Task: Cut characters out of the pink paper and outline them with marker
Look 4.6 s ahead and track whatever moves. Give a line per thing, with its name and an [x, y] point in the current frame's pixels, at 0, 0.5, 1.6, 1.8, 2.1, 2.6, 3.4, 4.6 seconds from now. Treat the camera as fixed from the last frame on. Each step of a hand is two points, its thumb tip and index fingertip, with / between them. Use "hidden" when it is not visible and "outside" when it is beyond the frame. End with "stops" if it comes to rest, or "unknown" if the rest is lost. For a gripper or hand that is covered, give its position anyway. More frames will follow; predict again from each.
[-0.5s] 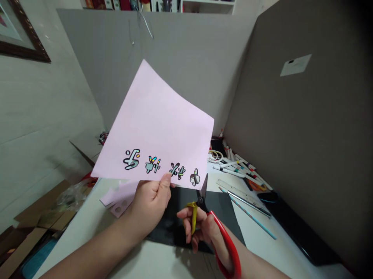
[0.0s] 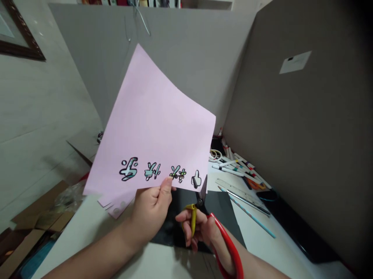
pink paper with cut-out characters: [154, 130] [147, 137] [126, 130] [128, 130] [130, 131] [130, 121] [160, 148] [166, 151]
scissors with red and yellow handles: [207, 218] [211, 213] [212, 212] [212, 212] [212, 213] [213, 211] [209, 216] [214, 215]
left hand: [170, 178]/[164, 210] [175, 184]/[174, 206] [178, 188]/[178, 208] [176, 184]/[179, 203] [176, 184]/[177, 205] [177, 182]/[176, 205] [182, 187]/[166, 213] [175, 191]/[169, 202]
right hand: [208, 215]/[176, 222] [217, 206]/[182, 224] [224, 207]/[186, 225] [223, 210]/[188, 229] [223, 211]/[184, 218] [221, 210]/[193, 226] [211, 217]/[189, 231] [214, 214]/[193, 224]

